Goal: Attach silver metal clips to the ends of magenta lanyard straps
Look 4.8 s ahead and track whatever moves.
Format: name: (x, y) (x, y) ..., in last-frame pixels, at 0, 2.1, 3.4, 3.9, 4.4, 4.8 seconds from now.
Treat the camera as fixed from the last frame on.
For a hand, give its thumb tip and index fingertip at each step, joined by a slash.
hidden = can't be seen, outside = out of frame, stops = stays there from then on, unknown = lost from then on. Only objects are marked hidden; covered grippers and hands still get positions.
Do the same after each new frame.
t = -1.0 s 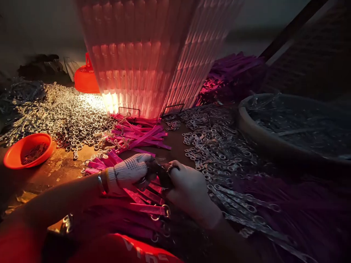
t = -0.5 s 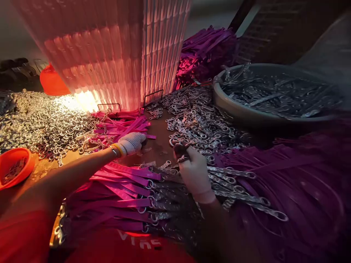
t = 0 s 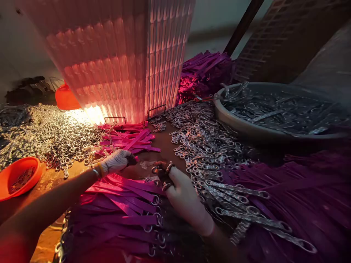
magenta lanyard strap: (133, 159) (131, 183) hidden hidden hidden hidden
magenta lanyard strap: hidden hidden hidden hidden (142, 132) (143, 159)
silver metal clip: (157, 170) (174, 192) hidden hidden hidden hidden
silver metal clip: hidden hidden (139, 191) (157, 186) (153, 183) (161, 165)
left hand: (134, 160)/(134, 164) (109, 184)/(112, 178) (133, 192)/(131, 195) (148, 146)/(146, 144) (149, 135)/(145, 134) (133, 164)/(135, 168)
right hand: (163, 176)/(152, 167) (187, 200)/(181, 192) (149, 200)/(142, 199) (164, 195)/(160, 200) (164, 199)/(158, 201) (161, 170)/(155, 160)

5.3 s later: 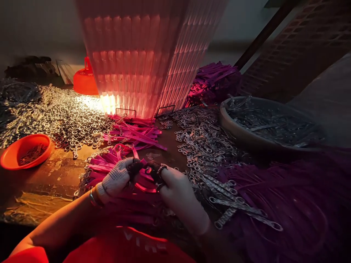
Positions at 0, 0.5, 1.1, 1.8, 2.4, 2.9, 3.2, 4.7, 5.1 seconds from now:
magenta lanyard strap: (141, 183) (140, 182) (142, 167) (134, 167) (122, 166) hidden hidden hidden hidden
magenta lanyard strap: hidden hidden hidden hidden (152, 145) (152, 145) (152, 145) hidden (145, 158)
silver metal clip: (149, 170) (146, 175) (148, 179) (167, 189) hidden hidden hidden hidden hidden
silver metal clip: hidden hidden hidden hidden (201, 168) (158, 180) (156, 185) (185, 168) (154, 169)
left hand: (142, 162)/(142, 171) (141, 170)/(135, 184) (147, 178)/(145, 186) (110, 154)/(114, 152) (150, 158)/(165, 170) (157, 194)/(165, 172) (152, 178)/(152, 189) unknown
right hand: (163, 180)/(152, 177) (157, 184)/(152, 186) (162, 188)/(154, 184) (172, 190)/(173, 187) (203, 171)/(201, 172) (167, 185)/(156, 170) (162, 182)/(156, 169) (189, 177)/(182, 172) (166, 180)/(159, 177)

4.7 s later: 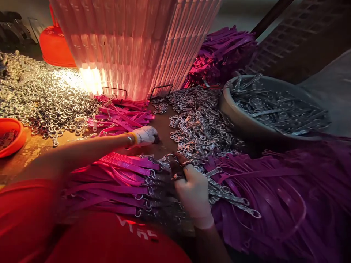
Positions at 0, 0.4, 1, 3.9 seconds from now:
magenta lanyard strap: hidden (127, 150) (117, 159) (120, 177)
silver metal clip: (172, 159) (137, 162) (131, 176) hidden
right hand: (174, 168)/(168, 163) (150, 173)/(142, 169) (145, 186)/(137, 182) (177, 159)/(179, 158)

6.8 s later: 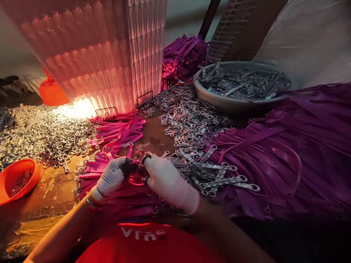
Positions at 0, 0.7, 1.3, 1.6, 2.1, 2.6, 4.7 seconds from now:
magenta lanyard strap: (132, 162) (121, 161) (126, 162) hidden hidden hidden hidden
silver metal clip: (139, 162) (152, 166) hidden hidden hidden hidden hidden
silver metal clip: hidden hidden (185, 154) (174, 156) (152, 166) (140, 178) (140, 161)
right hand: (151, 169)/(144, 167) (155, 172)/(152, 170) (191, 156)/(187, 156) (176, 160)/(167, 151) (144, 173)/(142, 164) (139, 180)/(135, 173) (146, 157)/(144, 157)

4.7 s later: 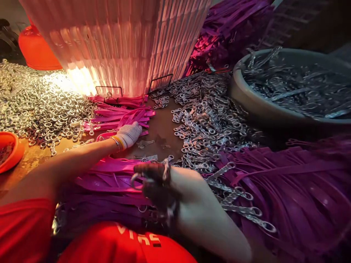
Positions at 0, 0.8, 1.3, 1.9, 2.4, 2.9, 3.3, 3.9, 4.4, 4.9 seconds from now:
magenta lanyard strap: (132, 128) (109, 161) (104, 169) (114, 173) (103, 170) hidden hidden hidden hidden hidden
magenta lanyard strap: hidden hidden hidden hidden (128, 141) (128, 141) (128, 141) (128, 141) (132, 134) (110, 159)
silver metal clip: (137, 180) (134, 172) (129, 189) (174, 175) hidden hidden hidden hidden hidden hidden
silver metal clip: hidden hidden hidden hidden (200, 177) (171, 181) (130, 198) (142, 179) (170, 158) (139, 173)
left hand: (137, 131)/(139, 132) (124, 178)/(124, 181) (120, 187)/(122, 192) (80, 163)/(87, 155) (131, 179)/(132, 183) (127, 194)/(134, 199) (123, 202)/(126, 211) (133, 174)/(134, 180) (156, 141)/(153, 139) (133, 171)/(127, 181)
right hand: (147, 178)/(143, 173) (145, 176)/(140, 178) (140, 191)/(137, 187) (191, 187)/(182, 177) (212, 185)/(200, 183) (172, 187)/(164, 173) (146, 203)/(117, 186) (150, 185)/(151, 191) (174, 170)/(167, 170) (156, 184)/(148, 184)

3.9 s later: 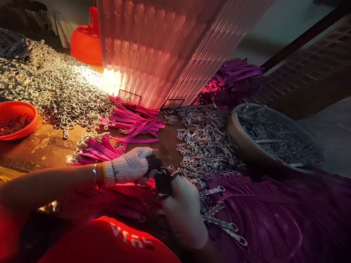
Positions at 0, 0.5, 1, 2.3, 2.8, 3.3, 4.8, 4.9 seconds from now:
magenta lanyard strap: (140, 140) (143, 137) (131, 150) (124, 156) (131, 165) (137, 159) hidden hidden
silver metal clip: (159, 172) (182, 162) (157, 166) (141, 183) (157, 186) hidden hidden hidden
silver metal clip: hidden hidden hidden hidden hidden (211, 190) (150, 178) (151, 178)
left hand: (153, 165)/(155, 170) (164, 148)/(161, 146) (157, 162)/(147, 169) (133, 181)/(135, 187) unknown
right hand: (163, 179)/(162, 184) (185, 171)/(177, 171) (167, 180)/(160, 178) (152, 192)/(147, 190) (151, 183)/(155, 186) (204, 189)/(200, 184) (157, 190)/(151, 192) (156, 187)/(151, 188)

